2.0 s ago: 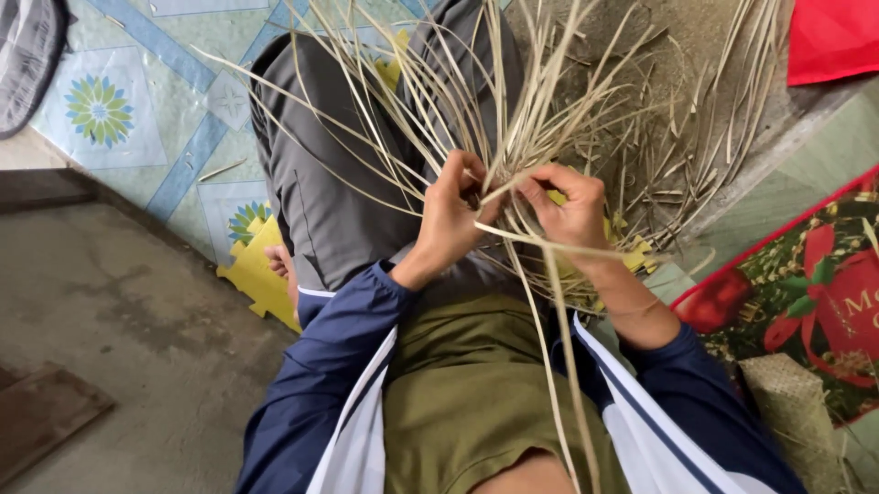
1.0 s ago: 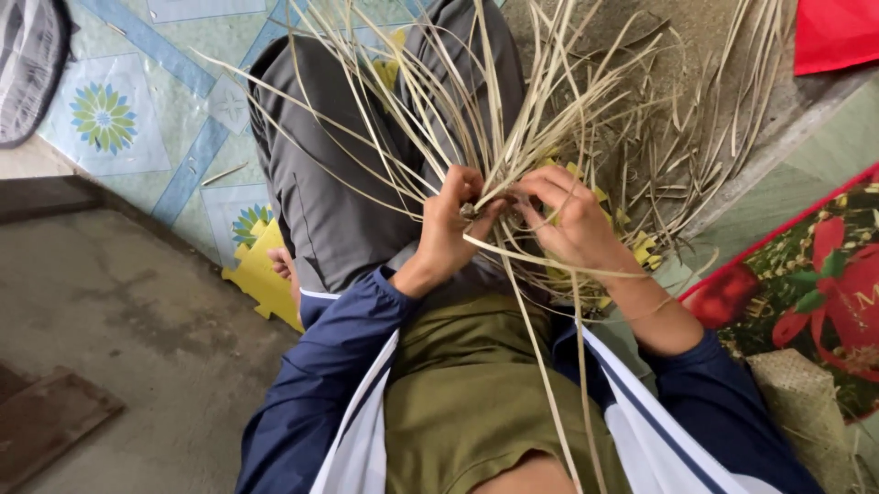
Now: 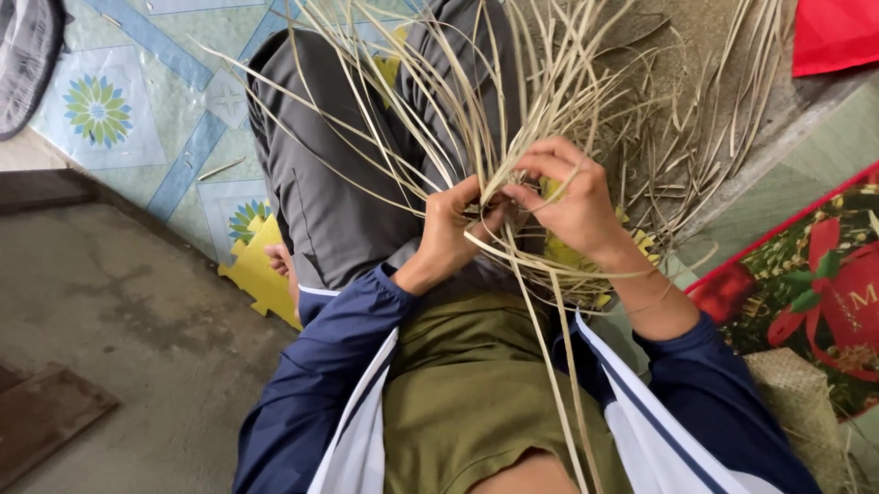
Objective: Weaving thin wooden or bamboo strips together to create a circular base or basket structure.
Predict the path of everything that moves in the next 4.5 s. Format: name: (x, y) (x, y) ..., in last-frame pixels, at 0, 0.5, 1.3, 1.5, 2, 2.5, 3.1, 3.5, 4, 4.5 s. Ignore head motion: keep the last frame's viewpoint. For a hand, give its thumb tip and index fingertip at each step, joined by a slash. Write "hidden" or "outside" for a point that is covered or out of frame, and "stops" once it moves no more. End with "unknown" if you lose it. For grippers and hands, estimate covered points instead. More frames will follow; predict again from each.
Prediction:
partly woven small basket with long loose strips: (500, 203) (503, 205) (496, 196) (495, 200) (499, 195) (499, 175) outside (484, 94) (480, 155) (474, 164)
left hand: (512, 207)/(508, 200) (503, 212)/(505, 204) (501, 207)/(498, 197) (499, 204)/(496, 195) (499, 201)/(490, 192) (508, 192)/(490, 174) outside (457, 84)/(458, 67) (494, 162)/(486, 116) (448, 120)/(438, 99)
right hand: (502, 186)/(509, 169) (556, 154)/(554, 142) (505, 191)/(509, 182) (508, 199)/(511, 193) (512, 221)/(506, 204) (495, 188)/(512, 166) (570, 139)/(570, 118) (715, 218)/(705, 149) (496, 165)/(496, 149) (501, 164)/(509, 156)

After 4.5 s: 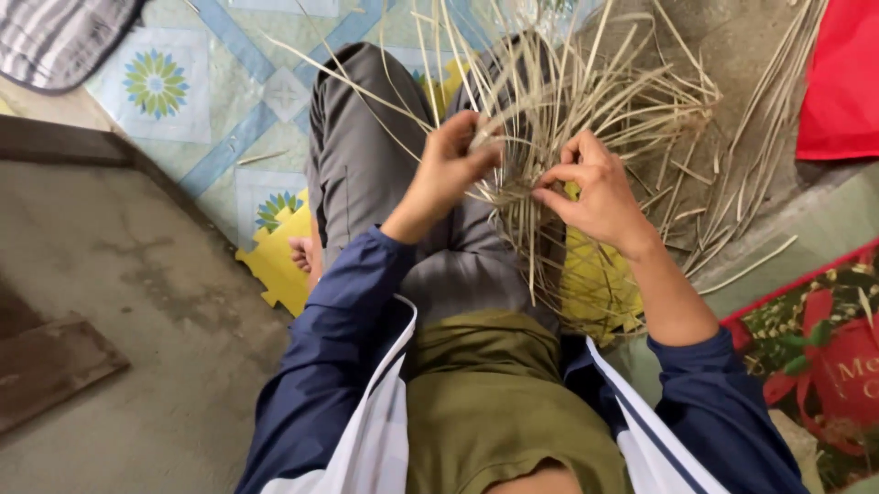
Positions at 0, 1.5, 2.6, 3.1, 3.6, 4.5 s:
partly woven small basket with long loose strips: (516, 189) (532, 192) (534, 187) (531, 189) (535, 192) (536, 198)
left hand: (502, 145)/(495, 125) (526, 191)/(531, 184) (525, 189)/(524, 188) (530, 195)/(527, 193) (531, 194)/(530, 187) (525, 196)/(525, 195)
right hand: (538, 193)/(548, 187) (541, 192)/(542, 178) (530, 207)/(531, 205) (534, 197)/(530, 181) (552, 178)/(554, 179) (584, 228)/(585, 215)

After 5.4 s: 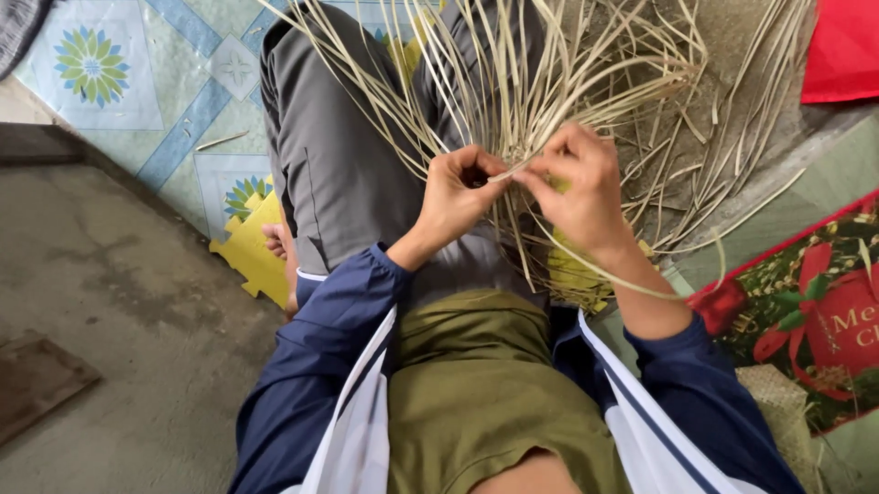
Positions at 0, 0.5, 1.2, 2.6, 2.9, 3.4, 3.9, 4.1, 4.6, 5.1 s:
partly woven small basket with long loose strips: (514, 172) (517, 180) (519, 190) (514, 181) (519, 182) (516, 174) (507, 184) (517, 181) stops
left hand: (515, 181)/(505, 177) (516, 180)/(500, 174) (523, 183)/(503, 160) (508, 177)/(510, 166) (519, 181)/(518, 163) (523, 180)/(519, 157) (522, 187)/(521, 172) (520, 183)/(516, 171) (518, 185)/(502, 170) (513, 180)/(491, 160)
right hand: (515, 168)/(527, 168) (524, 204)/(516, 187) (522, 177)/(534, 167) (702, 273)/(690, 273) (737, 246)/(751, 246) (512, 176)/(519, 166) (487, 186)/(495, 179) (510, 176)/(515, 165) (520, 181)/(530, 171) (515, 197)/(512, 196)

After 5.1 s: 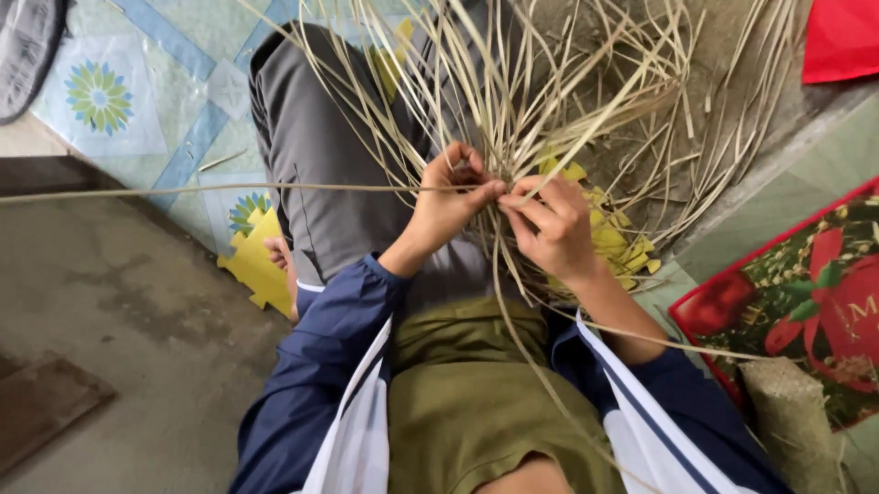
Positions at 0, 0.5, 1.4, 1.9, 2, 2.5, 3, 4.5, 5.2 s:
left hand: (502, 185)/(479, 166) (512, 187)/(499, 170) (511, 197)/(511, 194) (510, 198)/(507, 197) (511, 199)/(508, 199) (503, 192)/(504, 195) (513, 193)/(510, 189) (506, 201)/(504, 192) (508, 197)/(496, 194)
right hand: (504, 201)/(501, 200) (508, 196)/(511, 188) (515, 206)/(521, 198) (515, 221)/(511, 210) (502, 229)/(512, 205) (828, 196)/outside (518, 174)/(533, 181) (509, 173)/(519, 165) (510, 211)/(517, 215)

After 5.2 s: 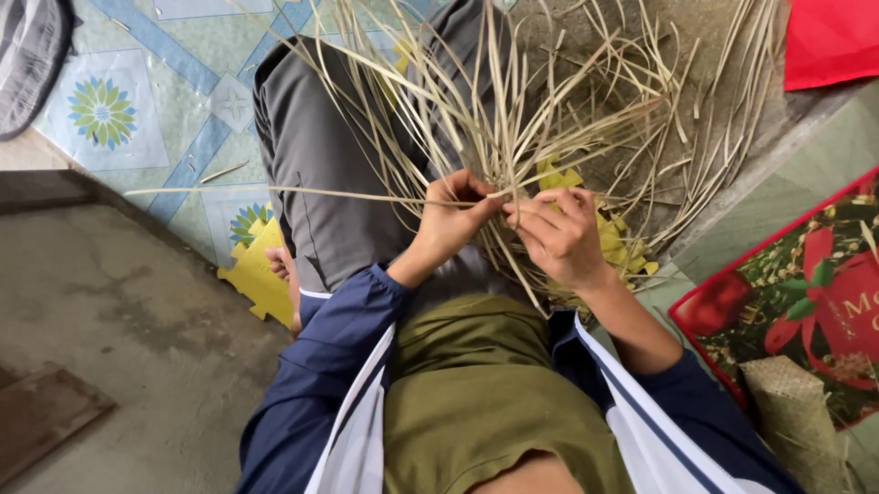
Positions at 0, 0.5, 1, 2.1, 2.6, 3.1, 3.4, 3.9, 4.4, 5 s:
partly woven small basket with long loose strips: (510, 200) (504, 204) (506, 208) (502, 199) (500, 4) (487, 178) (483, 167) (487, 186) (491, 171) (487, 166)
left hand: (504, 201)/(492, 198) (508, 207)/(496, 194) (499, 205)/(482, 175) (504, 195)/(481, 172) (503, 4)/outside (480, 178)/(477, 139) (476, 161)/(466, 146) (165, 139)/(170, 151) (505, 137)/(498, 128) (470, 150)/(458, 131)
right hand: (507, 215)/(513, 219) (514, 222)/(516, 216) (519, 166)/(518, 141) (500, 216)/(519, 204) unknown

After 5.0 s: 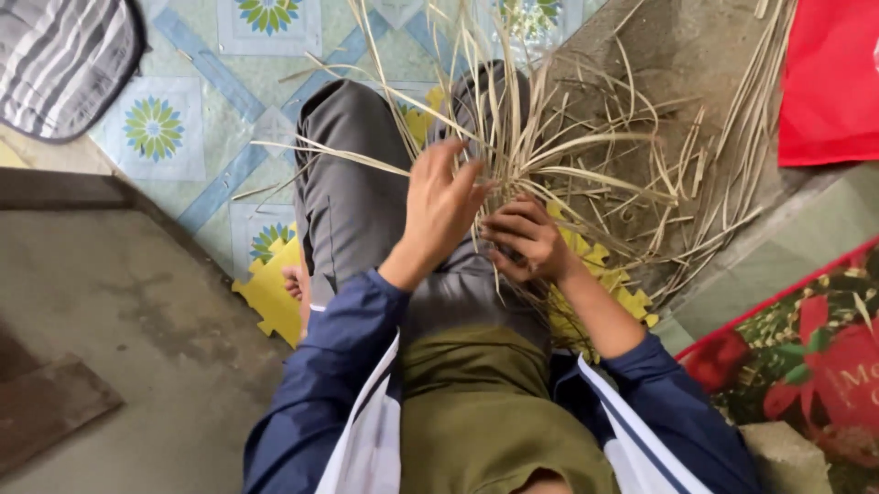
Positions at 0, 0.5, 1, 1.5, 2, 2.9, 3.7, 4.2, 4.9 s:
partly woven small basket with long loose strips: (503, 198) (502, 200) (511, 199) (514, 200) (509, 199) (509, 218) (512, 212) stops
left hand: (489, 181)/(480, 164) (502, 197)/(497, 193) (510, 204)/(507, 193) (514, 208)/(513, 197) (506, 204)/(510, 195) (507, 210)/(497, 183) (518, 220)/(508, 188) (519, 208)/(495, 183) (524, 212)/(504, 182)
right hand: (484, 249)/(483, 233) (483, 258)/(488, 244) (513, 191)/(518, 195) (530, 199)/(527, 192) (518, 192)/(521, 185) (518, 221)/(514, 221) (525, 208)/(530, 208) (535, 199)/(552, 205) (508, 237)/(523, 248)

